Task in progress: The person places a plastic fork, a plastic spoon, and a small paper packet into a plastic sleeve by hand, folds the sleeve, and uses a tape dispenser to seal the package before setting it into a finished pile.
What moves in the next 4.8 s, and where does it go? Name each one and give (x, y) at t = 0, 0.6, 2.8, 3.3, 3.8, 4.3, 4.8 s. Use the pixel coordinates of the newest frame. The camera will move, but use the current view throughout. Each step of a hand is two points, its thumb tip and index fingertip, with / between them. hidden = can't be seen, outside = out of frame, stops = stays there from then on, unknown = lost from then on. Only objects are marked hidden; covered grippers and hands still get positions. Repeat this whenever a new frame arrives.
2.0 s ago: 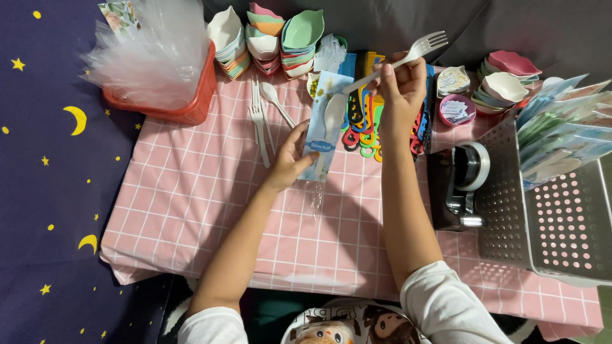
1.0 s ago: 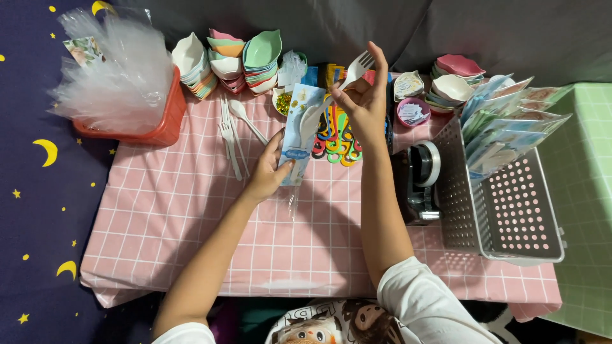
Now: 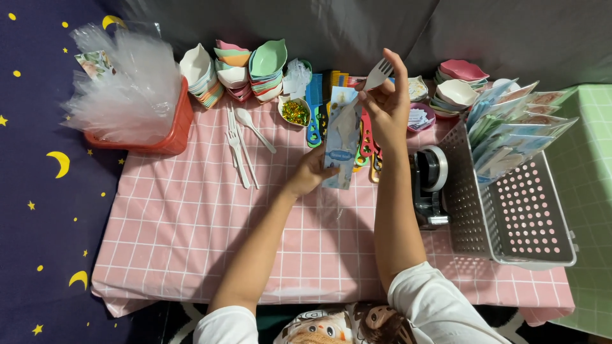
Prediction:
clear plastic sleeve with blue card and spoon: (341, 139) (335, 138) (237, 113) (256, 130) (243, 122) (216, 119) (242, 117)
white plastic fork: (363, 93) (340, 116) (237, 108) (252, 121) (241, 113) (211, 113) (238, 111)
left hand: (340, 170)/(342, 145) (332, 163)/(333, 142) (243, 126)/(237, 116) (260, 130)/(248, 123) (245, 125)/(242, 116) (213, 128)/(212, 113) (243, 126)/(236, 109)
right hand: (358, 92)/(385, 54) (348, 95)/(346, 73) unknown

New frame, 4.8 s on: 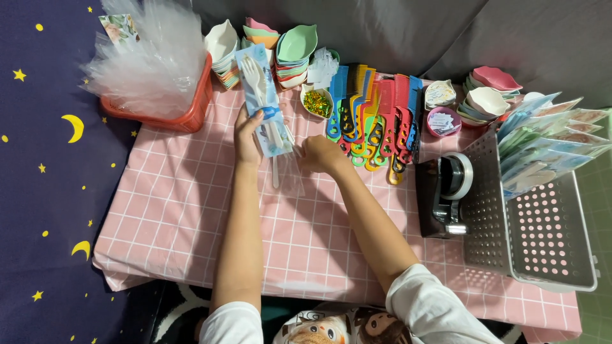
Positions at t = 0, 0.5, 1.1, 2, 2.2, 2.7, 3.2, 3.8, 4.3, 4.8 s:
clear plastic sleeve with blue card and spoon: (265, 102) (308, 112) (359, 140) (359, 140) (360, 140) (360, 142) (357, 141) stops
white plastic fork: (261, 95) (309, 105) (359, 135) (361, 136) (362, 136) (362, 136) hidden hidden hidden hidden
white plastic chopstick: hidden (375, 75) (400, 110) (453, 63) (447, 66) (403, 69) (371, 87) (369, 95) (365, 106) (365, 108)
left hand: (265, 111)/(259, 93) (307, 124)/(305, 103) (358, 159)/(363, 141) (356, 159)/(360, 140) (356, 161)/(360, 144) (353, 162)/(358, 149) (353, 161)/(358, 147) (357, 160)/(360, 146) (354, 160)/(358, 145) (348, 165)/(354, 143)
right hand: (303, 164)/(306, 162) (378, 113)/(378, 109) (369, 104)/(368, 100) (417, 77)/(412, 80) (422, 74)/(402, 87) (380, 89)/(390, 70) (366, 110)/(384, 53) (364, 95)/(364, 90) (363, 106)/(375, 64) (365, 102)/(375, 66)

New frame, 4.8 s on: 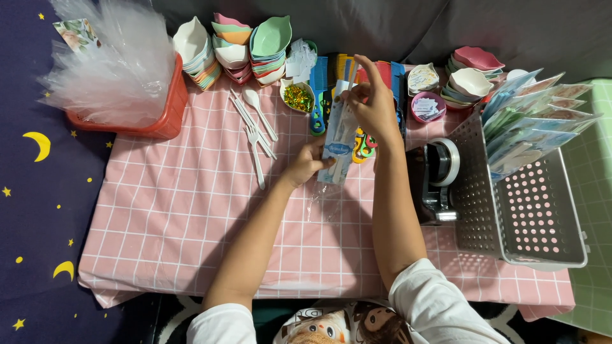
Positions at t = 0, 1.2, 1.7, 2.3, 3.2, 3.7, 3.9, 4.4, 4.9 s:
clear plastic sleeve with blue card and spoon: (339, 135) (299, 113) (205, 97) (236, 98) (250, 95) (323, 135) (323, 145) (334, 149) (349, 158)
white plastic fork: hidden (301, 108) (205, 95) (236, 95) (254, 90) (326, 131) (326, 142) (336, 147) (353, 157)
white plastic chopstick: (347, 101) (292, 103) (191, 93) (224, 92) (242, 85) (319, 124) (318, 136) (328, 141) (344, 149)
white plastic chopstick: hidden hidden (259, 140) (279, 152) (307, 181) (342, 184) (349, 159) (407, 151) (398, 86)
left hand: (336, 161)/(340, 138) (298, 132)/(294, 109) (217, 111)/(195, 92) (244, 115)/(226, 92) (257, 115)/(244, 86) (320, 153)/(316, 127) (321, 162)/(318, 136) (334, 168)/(331, 142) (345, 178)/(345, 150)
right hand: (346, 96)/(353, 57) (340, 83)/(336, 70) (276, 152)/(275, 150) (294, 166)/(304, 164) (336, 207)/(338, 198) (342, 197)/(342, 183) (349, 194)/(351, 161) (389, 168)/(411, 137) (384, 97)/(396, 86)

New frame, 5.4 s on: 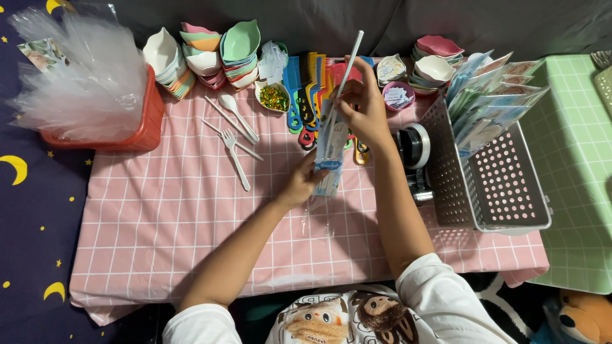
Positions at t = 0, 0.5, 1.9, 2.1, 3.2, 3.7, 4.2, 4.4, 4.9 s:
white plastic fork: hidden hidden hidden hidden (321, 146) (340, 148) (333, 155) stops
white plastic chopstick: hidden hidden hidden hidden (314, 142) (331, 145) (324, 153) stops
white plastic chopstick: (343, 80) (334, 99) (322, 107) (324, 117) (311, 138) (334, 141) (327, 150) stops
left hand: (328, 170)/(328, 148) (327, 170)/(325, 147) (326, 168)/(320, 142) (329, 169)/(321, 139) (322, 161)/(319, 141) (314, 157)/(306, 158) (225, 173)/(213, 156) (156, 214)/(130, 203) (130, 236)/(95, 230)
right hand: (340, 101)/(344, 64) (326, 97)/(334, 78) (322, 120)/(322, 74) (324, 117)/(324, 80) (323, 138)/(321, 131) (342, 134)/(340, 134) (333, 142)/(334, 145) (335, 146)/(333, 145) (338, 146)/(335, 143)

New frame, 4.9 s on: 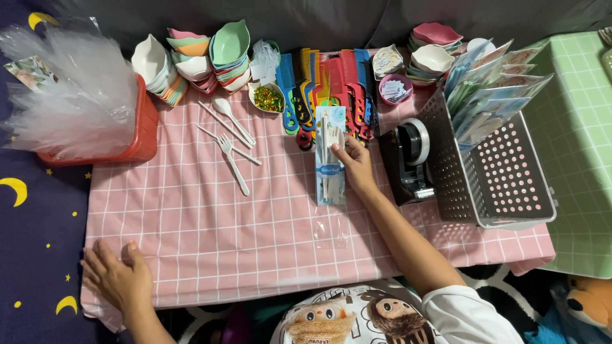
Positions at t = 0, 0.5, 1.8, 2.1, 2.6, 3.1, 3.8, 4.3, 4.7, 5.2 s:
clear plastic sleeve with blue card and spoon: (330, 157) (330, 162) (326, 166) (326, 164) (324, 167) (323, 169) (323, 181) (327, 183) stops
white plastic fork: (332, 155) (332, 159) (327, 162) (327, 161) (326, 163) (323, 165) (323, 178) (326, 180) stops
white plastic chopstick: (322, 155) (324, 160) (319, 161) (318, 162) (318, 168) (317, 173) (318, 187) (323, 189) (322, 193) (325, 193)
white plastic chopstick: (325, 153) (326, 157) (321, 159) (321, 160) (320, 171) (320, 179) (323, 193) (327, 195) stops
left hand: (132, 246)/(98, 242) (138, 229)/(103, 216) (305, 247)/(311, 237) (302, 181)/(306, 160) (310, 137)/(311, 128) (312, 142)/(315, 136) (295, 137)/(300, 133) (301, 141)/(306, 134) (304, 142)/(310, 138) (313, 148)/(309, 134)
right hand: (334, 146)/(331, 143) (335, 151)/(330, 145) (330, 156)/(327, 152) (325, 160)/(325, 148) (323, 162)/(322, 149) (321, 164)/(320, 150) (319, 176)/(316, 155) (321, 173)/(318, 151) (321, 172)/(322, 148) (323, 164)/(325, 138)

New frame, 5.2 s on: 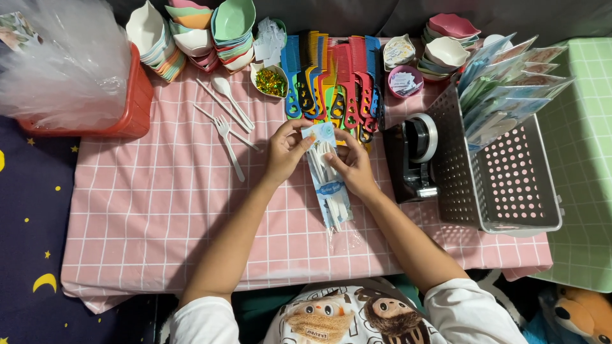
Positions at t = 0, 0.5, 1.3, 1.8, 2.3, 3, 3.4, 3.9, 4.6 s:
clear plastic sleeve with blue card and spoon: (327, 177) (325, 184) (312, 182) (318, 159) (311, 164) (317, 167) (316, 158) (317, 141) (315, 147)
white plastic fork: (327, 173) (327, 182) (313, 180) (319, 159) (315, 163) (320, 165) (319, 156) (318, 140) (316, 144)
white plastic chopstick: (322, 184) (319, 192) (304, 187) (306, 166) (304, 164) (310, 167) (308, 157) (312, 143) (310, 150)
white plastic chopstick: (326, 189) (322, 198) (303, 194) (306, 172) (306, 169) (311, 170) (310, 161) (315, 147) (313, 153)
left hand: (313, 135)/(310, 121) (314, 134)/(315, 125) (315, 136)/(314, 128) (323, 159)/(322, 143) (324, 153)/(322, 138) (327, 157)/(325, 142) (320, 146)/(316, 135) (305, 134)/(297, 117) (301, 136)/(302, 110)
right hand: (323, 153)/(327, 127) (334, 144)/(330, 126) (328, 150)/(328, 129) (344, 135)/(355, 114) (341, 137)/(346, 122) (361, 130)/(368, 128) (369, 128)/(378, 112) (325, 153)/(340, 121) (326, 157)/(327, 135)

